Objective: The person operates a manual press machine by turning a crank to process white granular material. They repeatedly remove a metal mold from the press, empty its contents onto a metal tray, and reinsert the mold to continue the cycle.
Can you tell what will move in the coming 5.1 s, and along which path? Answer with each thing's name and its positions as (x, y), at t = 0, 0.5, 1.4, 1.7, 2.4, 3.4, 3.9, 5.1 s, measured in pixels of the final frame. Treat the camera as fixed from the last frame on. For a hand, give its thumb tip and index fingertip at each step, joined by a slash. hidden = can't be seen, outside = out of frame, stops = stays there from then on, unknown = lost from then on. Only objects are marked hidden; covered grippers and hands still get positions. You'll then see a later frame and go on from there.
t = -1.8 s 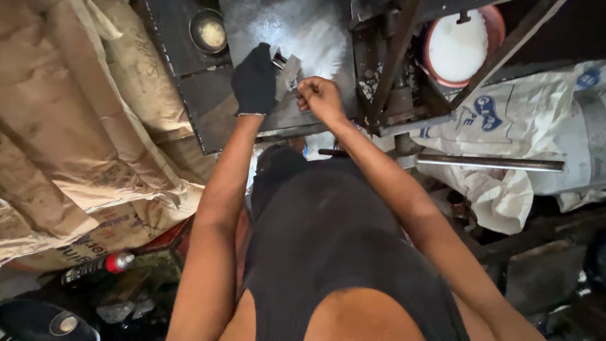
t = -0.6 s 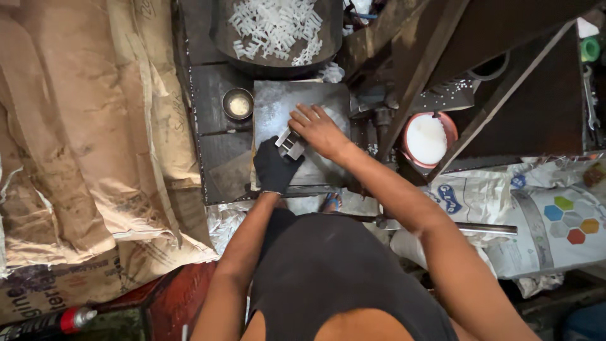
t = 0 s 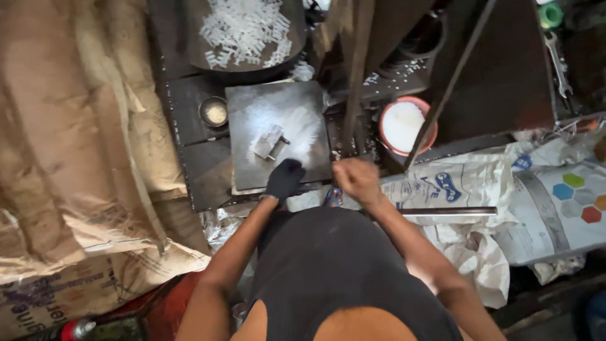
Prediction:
steel mold half with guide pins: (267, 142) (267, 142) (262, 129) (271, 130) (297, 100) hidden hidden hidden
steel mold half with holes: hidden hidden (283, 140) (282, 136) (304, 108) hidden hidden hidden
long steel crank bar: (407, 211) (407, 211) (407, 211) (407, 211) (407, 211) (407, 211) (381, 201) (384, 202)
left hand: (302, 167)/(295, 162) (325, 107)/(323, 95) (257, 134)/(252, 128) (263, 123)/(264, 126) (304, 123)/(289, 100) (340, 100)/(334, 91) (285, 149)/(287, 146) (309, 219)/(310, 217)
right hand: (336, 165)/(338, 164) (371, 144)/(374, 144) (275, 148)/(291, 126) (290, 147)/(296, 137) (370, 140)/(373, 141) (369, 139)/(372, 139) (398, 196)/(403, 187) (491, 169)/(465, 181)

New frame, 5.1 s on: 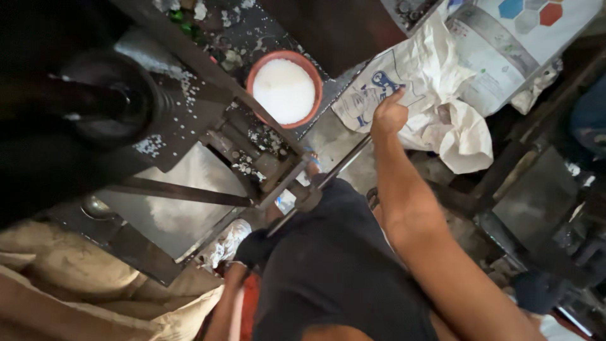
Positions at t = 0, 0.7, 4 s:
long steel crank bar: (327, 180) (347, 166) (329, 160)
left hand: (274, 237)/(276, 231) (257, 150)/(262, 146) (284, 221)/(275, 225)
right hand: (400, 89)/(388, 110) outside outside

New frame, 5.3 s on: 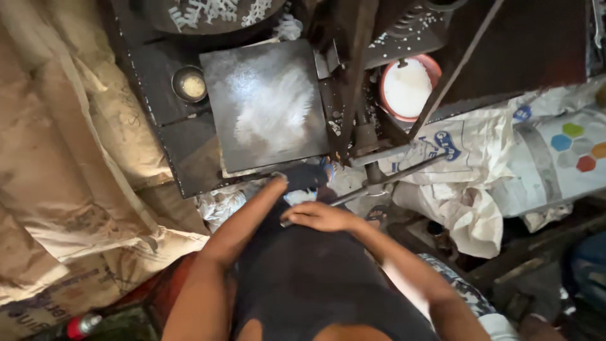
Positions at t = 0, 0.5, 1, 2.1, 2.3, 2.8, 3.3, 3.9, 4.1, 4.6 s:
steel mold half with guide pins: (322, 63) (322, 63) (322, 63) (322, 63) (322, 63) (322, 63) (322, 63) (284, 99) (270, 112) (273, 134)
steel mold half with holes: (324, 71) (324, 71) (324, 71) (324, 71) (284, 124) (293, 141) hidden hidden hidden hidden
long steel crank bar: (365, 190) (393, 186) (411, 187) stops
left hand: (321, 180)/(323, 177) (280, 156)/(280, 151) (327, 83)/(313, 71) (258, 140)/(242, 130) (246, 150)/(244, 144) (280, 181)/(269, 156) (313, 111)/(302, 95) (307, 80)/(296, 70) (284, 128)/(265, 91) (272, 119)/(271, 109)
right hand: (297, 221)/(289, 220) (313, 168)/(311, 173) (373, 60)/(366, 63) (311, 157)/(313, 144) (273, 145)/(299, 105) (282, 159)/(305, 119) (376, 127)/(378, 122) (382, 124)/(385, 119) stops

